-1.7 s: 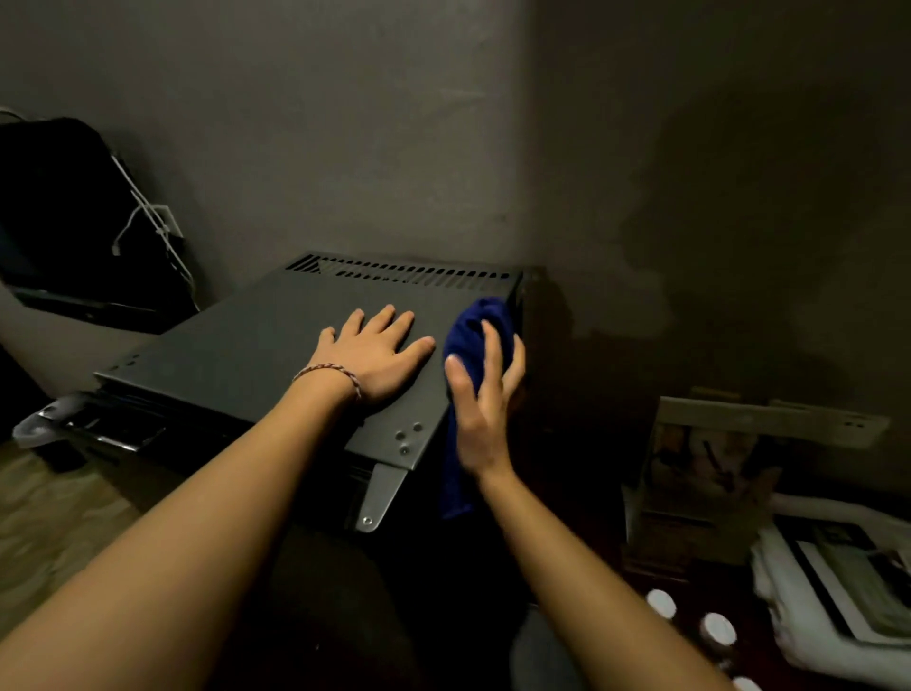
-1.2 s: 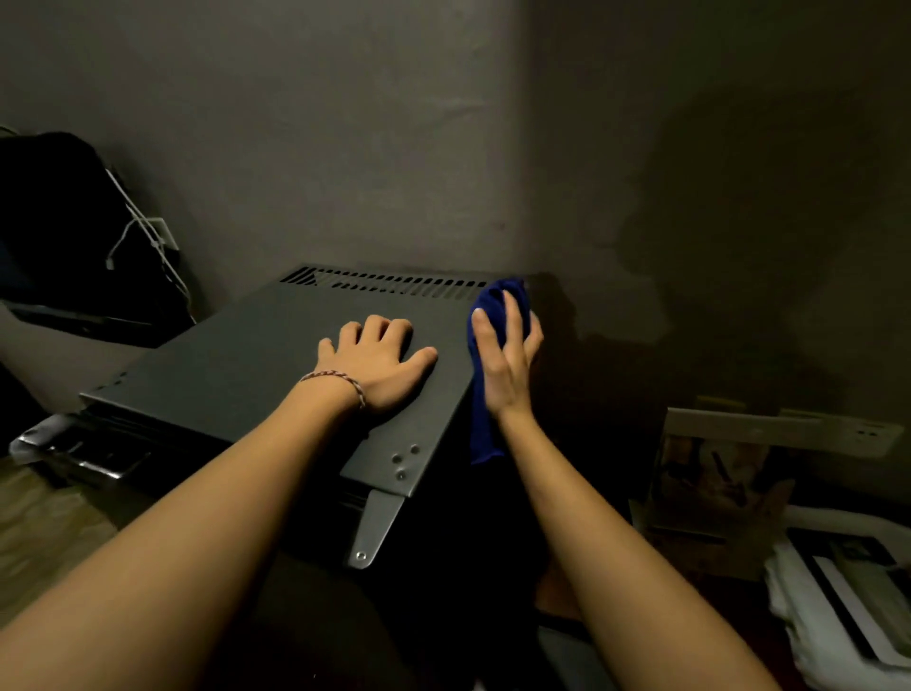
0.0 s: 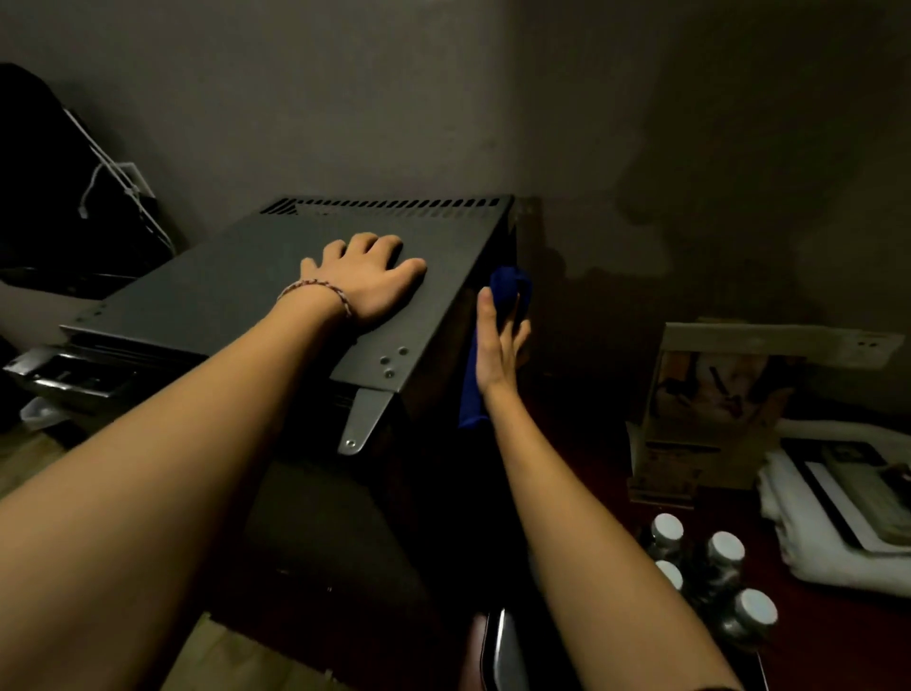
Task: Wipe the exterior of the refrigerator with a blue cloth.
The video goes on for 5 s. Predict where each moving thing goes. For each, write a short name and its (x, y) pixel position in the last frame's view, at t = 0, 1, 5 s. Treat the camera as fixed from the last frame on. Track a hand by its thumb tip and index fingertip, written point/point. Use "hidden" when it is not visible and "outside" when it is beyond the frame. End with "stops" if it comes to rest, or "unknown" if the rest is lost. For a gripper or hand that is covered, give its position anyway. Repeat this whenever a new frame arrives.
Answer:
right hand: (480, 294)/(511, 295) (480, 291)/(510, 293) (501, 266)/(519, 275)

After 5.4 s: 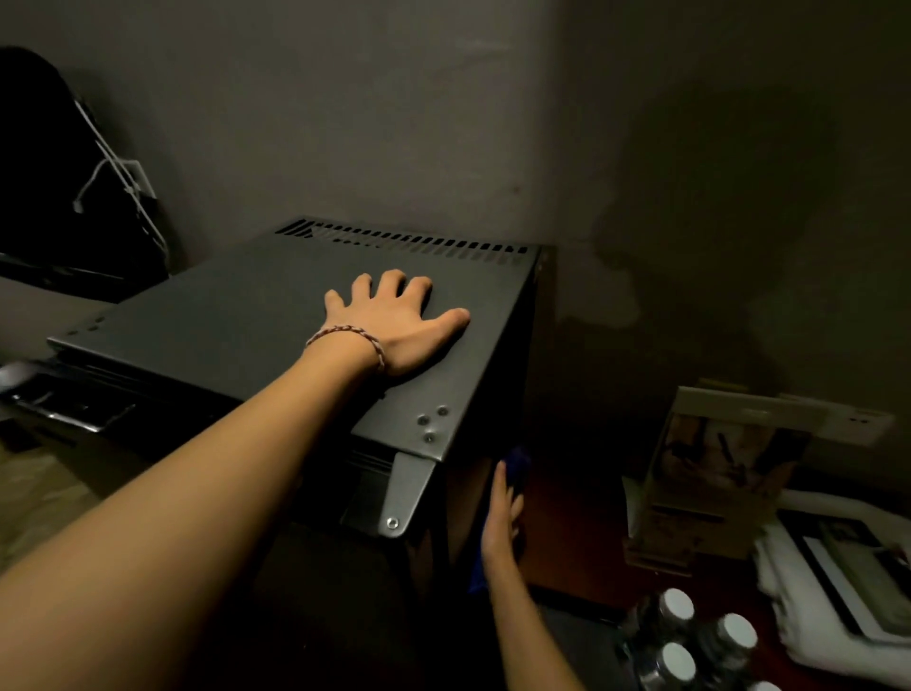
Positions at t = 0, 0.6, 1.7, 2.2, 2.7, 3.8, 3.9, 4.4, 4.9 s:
blue cloth: (497, 369) (388, 424) (321, 423) (118, 451) (103, 469) (168, 529) (189, 539) (268, 583) (185, 532)
left hand: (463, 311)/(429, 284) (413, 286)/(397, 304) (70, 389)/(114, 334) outside/(3, 338) (168, 548)/(97, 444) (150, 536)/(111, 475) (137, 530)/(112, 477) (141, 537)/(115, 485) (136, 538)/(116, 485)

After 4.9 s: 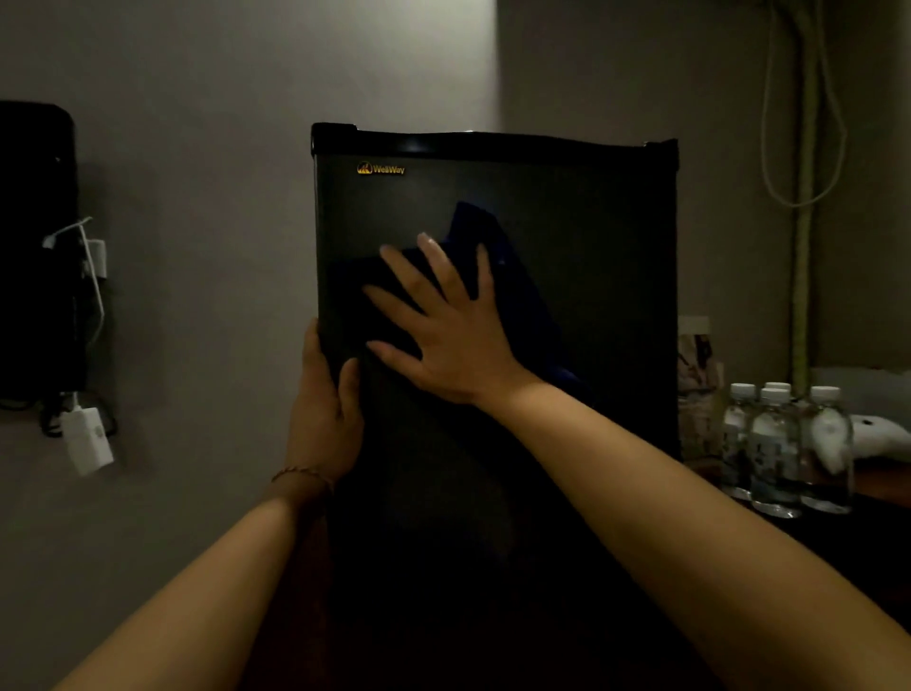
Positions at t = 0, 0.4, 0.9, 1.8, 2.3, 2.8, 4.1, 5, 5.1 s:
blue cloth: (463, 285) (606, 216) (612, 433) (446, 470) (600, 456) (564, 456) (418, 132) (391, 192) (382, 208)
left hand: (356, 356)/(317, 315) (357, 354)/(316, 313) (371, 399)/(314, 349) (323, 435)/(312, 394) (414, 461)/(318, 395) (379, 441)/(315, 394) (314, 38)/(304, 82) (408, 136)/(362, 167) (395, 151)/(352, 178)
right hand: (380, 343)/(376, 285) (529, 216)/(556, 163) (537, 465)/(590, 405) (352, 536)/(370, 456) (542, 495)/(567, 433) (502, 494)/(537, 432) (301, 127)/(312, 132) (427, 162)/(437, 190) (422, 166)/(433, 194)

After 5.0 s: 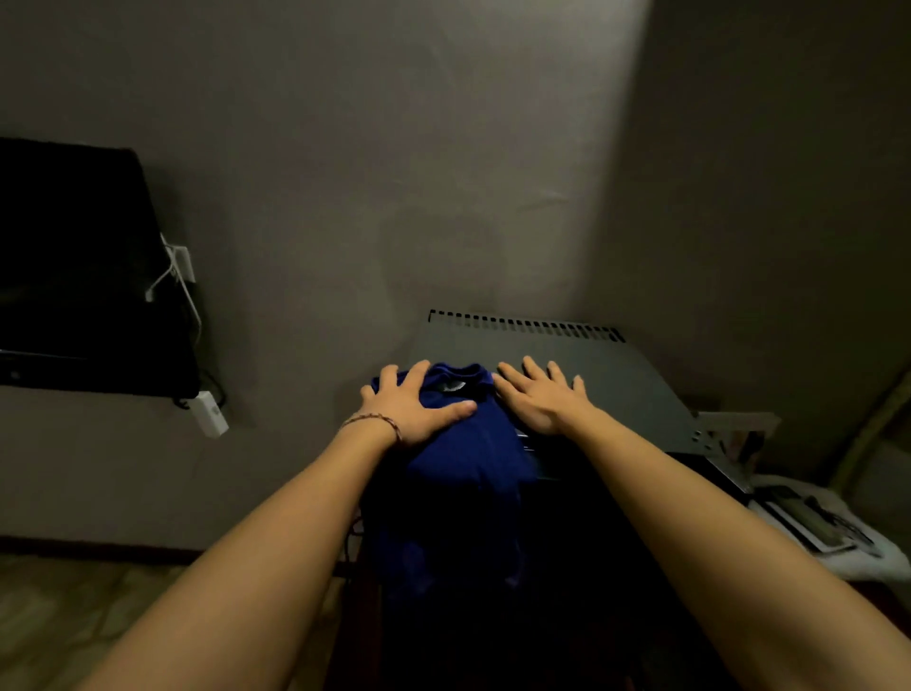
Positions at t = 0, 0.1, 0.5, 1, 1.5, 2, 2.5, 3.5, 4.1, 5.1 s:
blue cloth: (448, 456) (440, 452) (440, 458) (444, 464) (443, 462) (443, 444) (437, 443) (410, 424) (428, 384) (421, 440)
left hand: (473, 402)/(427, 361) (459, 392)/(417, 358) (451, 375)/(433, 340) (480, 445)/(456, 373) (453, 390)/(450, 372) (479, 450)/(477, 396) (435, 363)/(440, 354) (434, 405)/(423, 354) (437, 345)/(429, 315) (423, 396)/(418, 354)
right hand: (492, 380)/(502, 364) (487, 376)/(498, 360) (492, 373)/(497, 359) (499, 374)/(504, 360) (496, 375)/(503, 362) (501, 379)/(502, 361) (489, 372)/(499, 361) (477, 377)/(492, 360) (473, 375)/(487, 356) (463, 370)/(485, 357)

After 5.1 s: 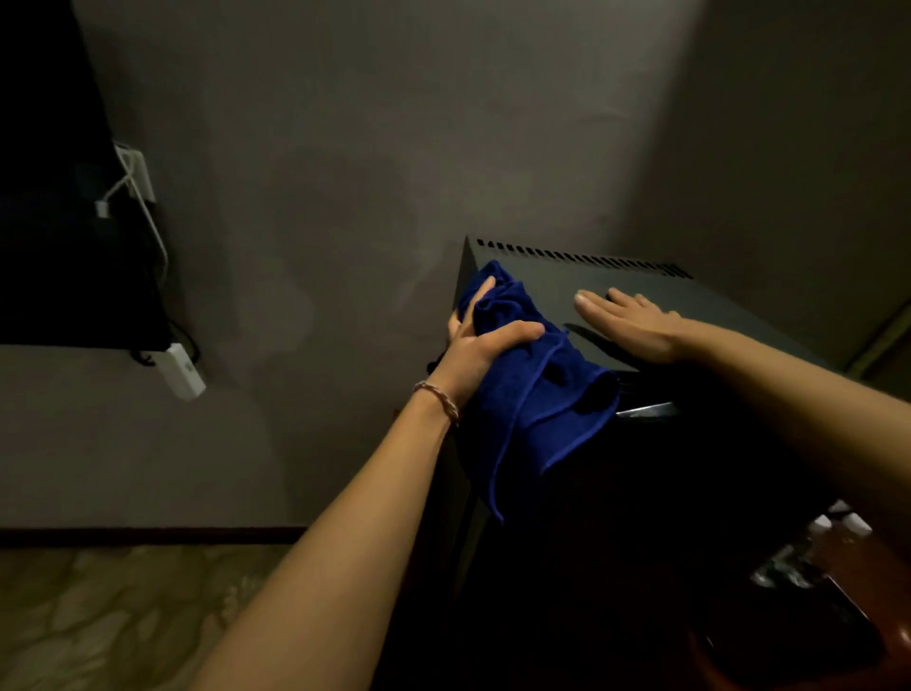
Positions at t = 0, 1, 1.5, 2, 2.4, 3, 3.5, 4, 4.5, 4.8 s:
blue cloth: (524, 385) (487, 446) (506, 427) (434, 332) (442, 352) (446, 287) (456, 333) (452, 285) (437, 364) (434, 392)
left hand: (544, 327)/(505, 282) (500, 438)/(477, 348) (529, 386)/(520, 307) (446, 313)/(434, 306) (486, 380)/(482, 334) (459, 282)/(468, 266) (478, 365)/(502, 320) (483, 295)/(485, 269) (465, 364)/(460, 348) (458, 427)/(473, 386)

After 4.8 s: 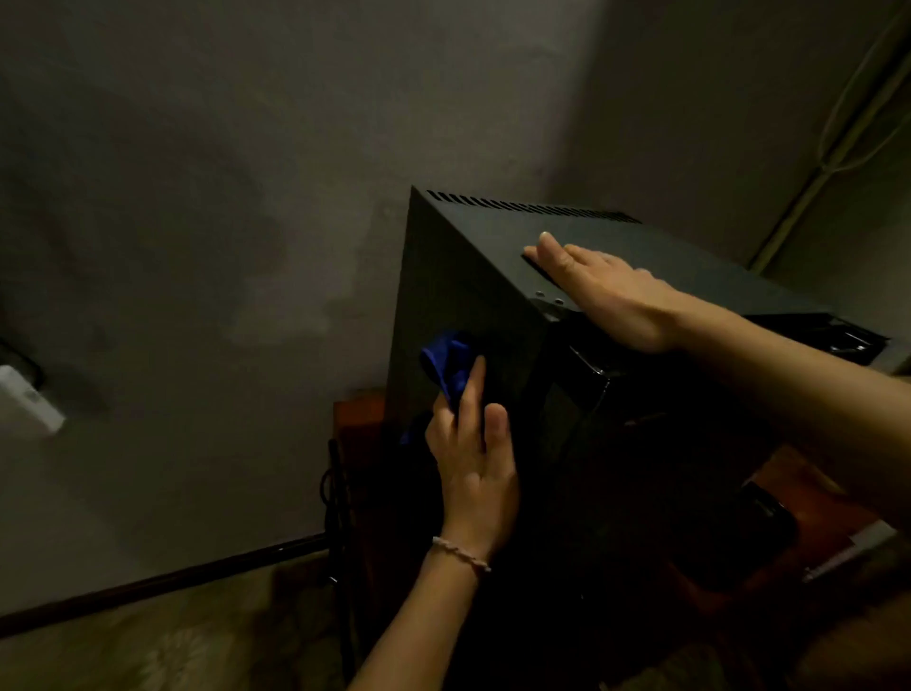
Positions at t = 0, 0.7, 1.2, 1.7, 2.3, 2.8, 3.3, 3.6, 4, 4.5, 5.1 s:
blue cloth: (448, 373) (390, 334) (405, 417) (463, 306) (390, 349) (419, 422) (555, 278) (663, 251) (811, 302) outside outside
left hand: (497, 413)/(490, 359) (401, 341)/(403, 324) (426, 427)/(426, 403) (492, 331)/(499, 285) (413, 359)/(409, 346) (440, 433)/(441, 406) (604, 308)/(584, 259) (737, 280)/(684, 237) outside/(810, 296) outside outside
right hand: (547, 233)/(524, 235) (552, 236)/(524, 235) (534, 242)/(529, 238) (548, 243)/(526, 234) (548, 246)/(527, 237) (537, 241)/(524, 240) (626, 206)/(564, 244) (697, 270)/(632, 257) (891, 406)/(791, 315) outside outside

